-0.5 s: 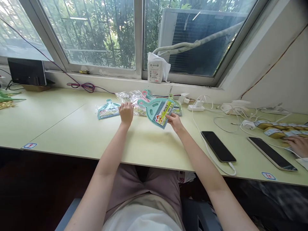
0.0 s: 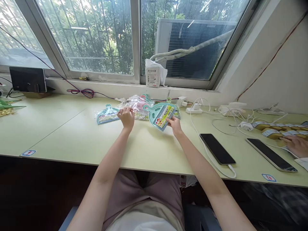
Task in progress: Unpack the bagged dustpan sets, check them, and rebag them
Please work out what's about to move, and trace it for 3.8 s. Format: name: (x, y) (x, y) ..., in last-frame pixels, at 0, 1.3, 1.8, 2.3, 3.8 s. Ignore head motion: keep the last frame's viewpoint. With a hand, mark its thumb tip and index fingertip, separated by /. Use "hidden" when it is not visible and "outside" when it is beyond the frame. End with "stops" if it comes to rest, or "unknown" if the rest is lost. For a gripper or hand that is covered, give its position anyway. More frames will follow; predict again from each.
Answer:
clear plastic bag: (133, 105) (136, 106) (147, 109) (153, 108) (158, 109)
left hand: (132, 111)/(134, 110) (152, 115)/(148, 108) (152, 115)/(156, 115) (151, 113)/(151, 108) (159, 123)/(158, 116)
right hand: (164, 118)/(166, 117) (164, 116)/(166, 115) (163, 118)/(164, 117) (164, 117)/(166, 116) (173, 111)/(166, 114)

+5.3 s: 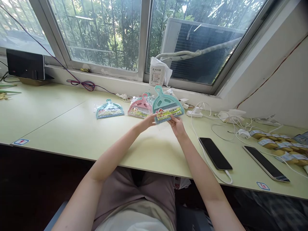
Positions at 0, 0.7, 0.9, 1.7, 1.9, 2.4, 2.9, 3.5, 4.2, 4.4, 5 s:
teal dustpan and brush set: (167, 107) (165, 107) (164, 108) (164, 109) (164, 109) (159, 109) (156, 109) (157, 112) (158, 114) (160, 113) (161, 109)
clear plastic bag: (166, 108) (165, 109) (164, 110) (164, 111) (164, 111) (159, 111) (157, 113) (157, 114) (158, 115) (160, 114) (161, 110)
left hand: (159, 115)/(163, 114) (159, 114)/(159, 111) (160, 116)/(160, 113) (161, 119)/(160, 115) (161, 119)/(160, 116) (157, 118)/(156, 113) (150, 116)/(149, 110) (152, 120)/(153, 117) (153, 121)/(153, 119) (155, 116)/(156, 115) (154, 113)/(152, 113)

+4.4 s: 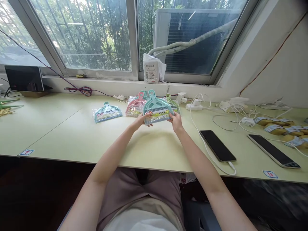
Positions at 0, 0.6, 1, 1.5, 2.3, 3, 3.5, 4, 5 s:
teal dustpan and brush set: (157, 110) (157, 105) (156, 104) (157, 107) (157, 109) (157, 108) (138, 97) (104, 113) (108, 110)
clear plastic bag: (157, 111) (157, 107) (156, 106) (157, 108) (157, 110) (157, 109) (138, 98) (104, 115) (108, 111)
left hand: (151, 113)/(153, 112) (150, 111)/(149, 110) (148, 111)/(148, 111) (154, 115)/(149, 114) (153, 115)/(149, 114) (147, 110)/(147, 115) (127, 103)/(129, 105) (93, 117)/(95, 118) (101, 109)/(96, 104)
right hand: (169, 112)/(168, 111) (169, 111)/(169, 109) (166, 111)/(169, 109) (162, 113)/(166, 112) (161, 115)/(165, 111) (163, 113)/(165, 112) (172, 109)/(170, 105) (168, 111)/(165, 112) (179, 112)/(182, 110)

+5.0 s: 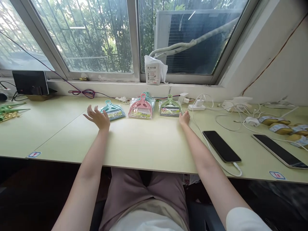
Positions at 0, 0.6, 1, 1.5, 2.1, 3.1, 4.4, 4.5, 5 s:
green dustpan: (170, 108) (159, 109) (165, 107) (100, 125) (140, 118) (149, 119) (153, 130) (154, 130) (163, 129)
green brush with grey bristles: (170, 108) (169, 108) (178, 105) (160, 112) (154, 115) (158, 114) (155, 126) (156, 126) (165, 116)
colorful paper label: (170, 112) (169, 113) (180, 109) (164, 121) (155, 123) (163, 121) (162, 127) (162, 127) (170, 120)
clear plastic bag: (170, 109) (170, 110) (180, 106) (162, 114) (155, 116) (160, 116) (151, 125) (151, 125) (112, 107)
left hand: (105, 112)/(100, 107) (119, 115)/(122, 113) (120, 114)/(124, 113) (141, 103)/(158, 106) (152, 118)/(150, 113) (148, 112)/(152, 112) (139, 108)/(138, 108) (140, 109)/(141, 110) (103, 112)/(106, 113)
right hand: (182, 114)/(184, 112) (181, 110)/(183, 111) (197, 99)/(196, 100) (179, 106)/(179, 106) (162, 122)/(159, 120) (166, 118)/(170, 120) (163, 125)/(164, 122) (163, 125)/(164, 122) (170, 118)/(174, 117)

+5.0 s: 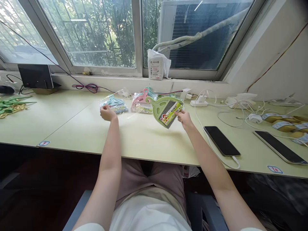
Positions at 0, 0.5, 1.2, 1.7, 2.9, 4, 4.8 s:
green dustpan: (167, 110) (167, 108) (159, 112) (163, 113) (159, 127) (157, 124) (165, 134)
green brush with grey bristles: (167, 110) (168, 108) (159, 114) (162, 116) (181, 127) (180, 127) (166, 135)
colorful paper label: (171, 114) (172, 112) (176, 120) (181, 115) stops
clear plastic bag: (115, 100) (124, 118) stops
left hand: (106, 105)/(109, 107) (137, 99)/(141, 99) (150, 109)/(149, 105) (156, 114)/(155, 109) (151, 117)/(152, 119) (149, 115)/(147, 117) (164, 121)/(162, 119)
right hand: (172, 112)/(175, 111) (173, 111)/(177, 112) (181, 118)/(181, 118) (164, 113)/(166, 110) (180, 119)/(182, 120) (179, 120)/(182, 120) (165, 122)/(166, 124)

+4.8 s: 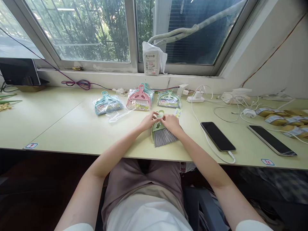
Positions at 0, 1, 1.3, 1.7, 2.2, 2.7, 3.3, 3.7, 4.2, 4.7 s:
green dustpan: (162, 132) (162, 130) (161, 130) (161, 129) (159, 118) (153, 111) (153, 110) (152, 109) stops
green brush with grey bristles: (163, 132) (161, 130) (161, 130) (161, 129) (159, 119) (154, 112) (154, 112) (153, 111) stops
colorful paper label: (178, 113) (178, 113) (178, 113) (178, 113) (177, 114) (175, 115) (175, 117) (172, 116) (171, 109) (166, 107)
left hand: (161, 118)/(158, 116) (162, 118)/(156, 122) (161, 117)/(155, 121) (161, 117)/(156, 121) (154, 112)/(154, 112) (147, 109)/(145, 108) (150, 112)/(144, 106) (150, 111)/(144, 107) (150, 110)/(146, 107) (151, 108)/(146, 106)
right hand: (161, 119)/(163, 121) (159, 119)/(160, 115) (158, 118)/(161, 113) (158, 118)/(161, 113) (175, 113)/(178, 109) (174, 118)/(175, 110) (174, 118)/(173, 114) (172, 119)/(172, 110) (171, 106)/(171, 107) (163, 110)/(165, 109)

